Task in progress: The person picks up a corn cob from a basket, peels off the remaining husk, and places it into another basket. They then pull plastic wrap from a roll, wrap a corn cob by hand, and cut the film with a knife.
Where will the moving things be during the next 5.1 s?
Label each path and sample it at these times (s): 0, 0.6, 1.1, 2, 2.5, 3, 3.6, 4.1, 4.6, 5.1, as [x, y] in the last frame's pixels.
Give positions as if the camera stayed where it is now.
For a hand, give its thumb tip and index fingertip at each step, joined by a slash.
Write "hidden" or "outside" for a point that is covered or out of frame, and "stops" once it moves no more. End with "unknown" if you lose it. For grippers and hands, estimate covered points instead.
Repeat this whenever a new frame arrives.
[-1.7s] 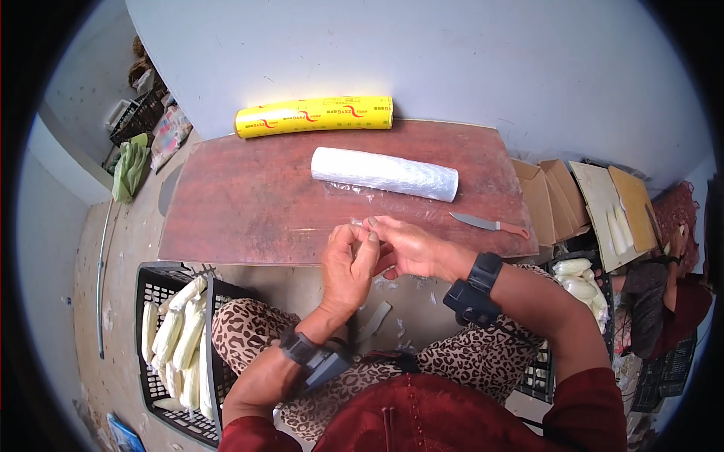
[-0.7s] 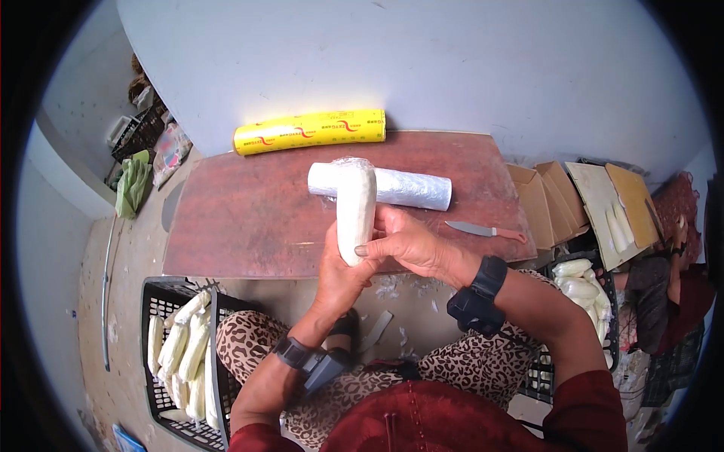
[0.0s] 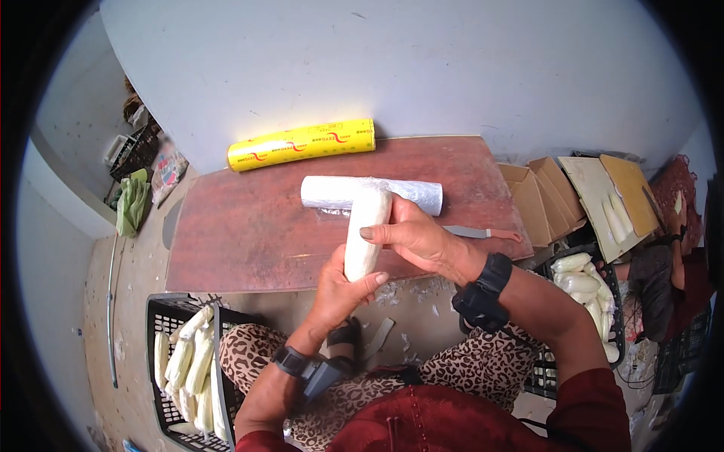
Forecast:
corn cob wrapped in plastic film: [366, 232] [358, 247] [358, 247] [358, 248] [360, 250] stops
right hand: [364, 232]/[355, 203] [364, 257]/[350, 216] [367, 255]/[349, 213] [364, 245]/[353, 217] [365, 243]/[351, 218] [367, 241]/[351, 221] [366, 235]/[350, 220] unknown

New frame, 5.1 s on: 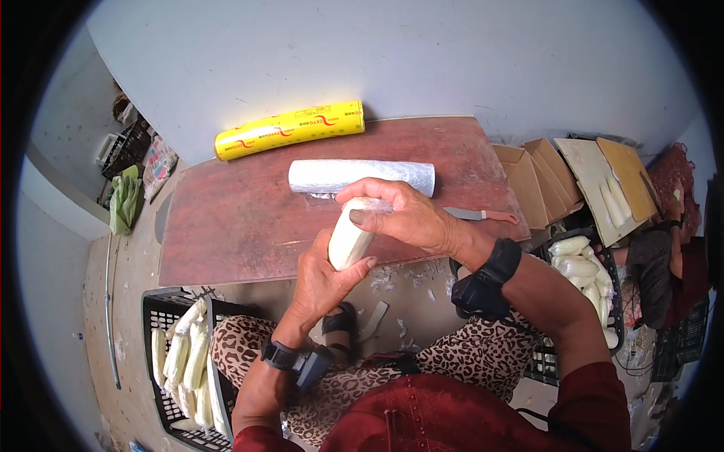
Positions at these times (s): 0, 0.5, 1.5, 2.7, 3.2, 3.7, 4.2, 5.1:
corn cob wrapped in plastic film: [350, 238] [349, 239] [350, 249] [351, 249] [365, 250] [365, 255] [366, 257] [358, 252]
left hand: [374, 262]/[349, 238] [372, 262]/[348, 238] [369, 271]/[365, 252] [372, 277]/[364, 248] [382, 281]/[372, 253] [379, 286]/[369, 262] [378, 286]/[365, 258] [372, 279]/[354, 255]
right hand: [353, 220]/[340, 205] [350, 219]/[338, 206] [392, 141]/[378, 156] [417, 148]/[409, 146] [403, 198]/[402, 187] [409, 182]/[401, 167] [393, 210]/[396, 209] [413, 149]/[417, 153]

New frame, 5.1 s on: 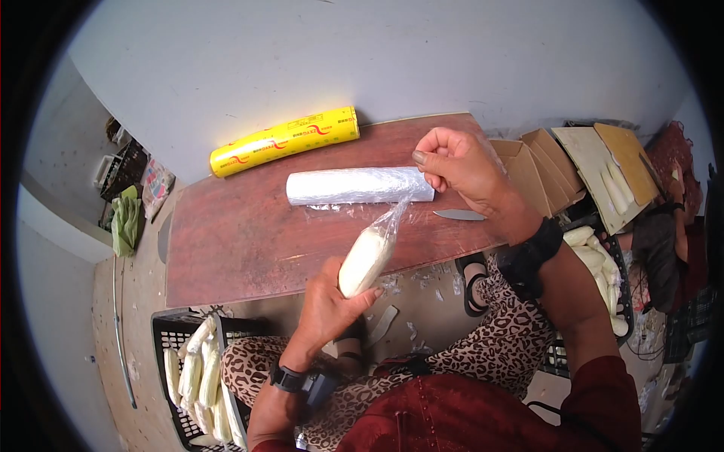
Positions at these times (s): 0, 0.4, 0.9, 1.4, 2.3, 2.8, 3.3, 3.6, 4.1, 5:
corn cob wrapped in plastic film: [362, 267] [370, 266] [364, 265] [365, 269] [363, 271] [357, 263] [364, 269] [366, 273] [363, 275] [370, 286]
left hand: [378, 291]/[358, 269] [381, 291]/[358, 268] [378, 291]/[361, 270] [370, 278]/[362, 261] [377, 294]/[370, 269] [370, 288]/[355, 267] [375, 288]/[362, 258] [381, 292]/[368, 259] [384, 294]/[368, 265] [385, 300]/[375, 267]
right hand: [411, 157]/[415, 161] [393, 220]/[397, 214] [393, 211]/[393, 211] [395, 214]/[390, 212] [397, 201]/[395, 195] [380, 222]/[390, 211] [383, 208]/[386, 212] [379, 212]/[380, 215] [379, 222]/[383, 228] [379, 235]/[381, 239]

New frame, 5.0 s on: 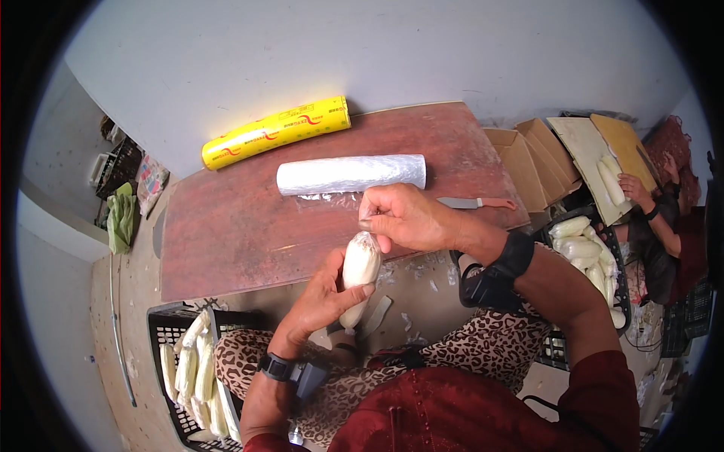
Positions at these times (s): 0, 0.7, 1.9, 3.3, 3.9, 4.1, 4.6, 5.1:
right hand: [367, 222]/[369, 226] [361, 224]/[365, 229] [361, 207]/[364, 209] [361, 217]/[360, 218] [360, 218]/[358, 217] [359, 218]/[359, 215] [361, 219]/[362, 214] [351, 217]/[355, 199]

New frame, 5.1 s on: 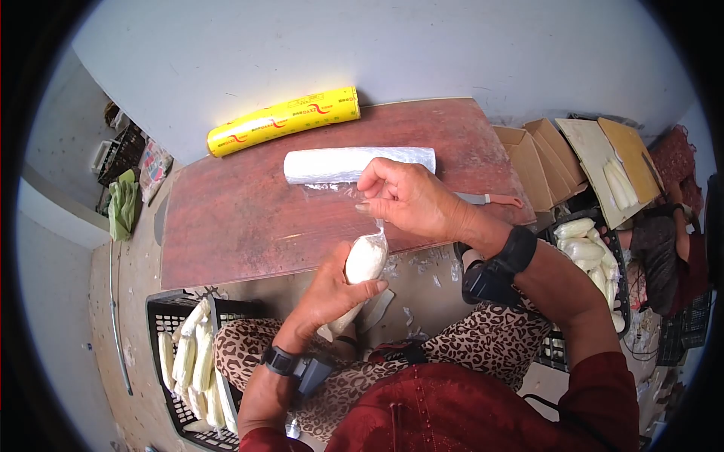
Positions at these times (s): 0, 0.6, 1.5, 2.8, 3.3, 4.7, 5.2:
corn cob wrapped in plastic film: [361, 273] [358, 271] [366, 275] [372, 262] [377, 262] [372, 265] [364, 264]
left hand: [385, 284]/[371, 252] [382, 275]/[366, 246] [391, 282]/[380, 239] [396, 261]/[377, 226] [401, 265]/[389, 230] [383, 258]/[382, 224] [387, 259]/[372, 228]
right hand: [361, 207]/[365, 189] [374, 216]/[375, 217] [363, 219]/[364, 217] [370, 203]/[364, 197] [371, 203]/[364, 197] [366, 201]/[358, 193] [364, 196]/[360, 190]

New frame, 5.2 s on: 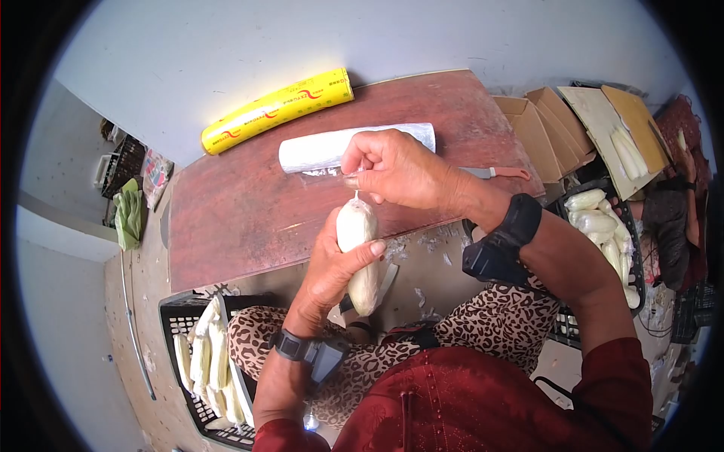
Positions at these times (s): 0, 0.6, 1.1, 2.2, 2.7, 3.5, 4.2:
corn cob wrapped in plastic film: [360, 252] [351, 250] [355, 251] [352, 253] [352, 252] [350, 245] [353, 236]
left hand: [384, 245]/[368, 212] [377, 236]/[356, 211] [380, 239]/[361, 215] [378, 244]/[359, 218] [377, 244]/[357, 216] [378, 244]/[356, 216] [386, 239]/[350, 209]
right hand: [354, 180]/[350, 174] [346, 201]/[352, 189] [354, 202]/[356, 195] [352, 201]/[355, 196] [349, 202]/[354, 196] [349, 198]/[351, 193] [349, 194]/[353, 190]

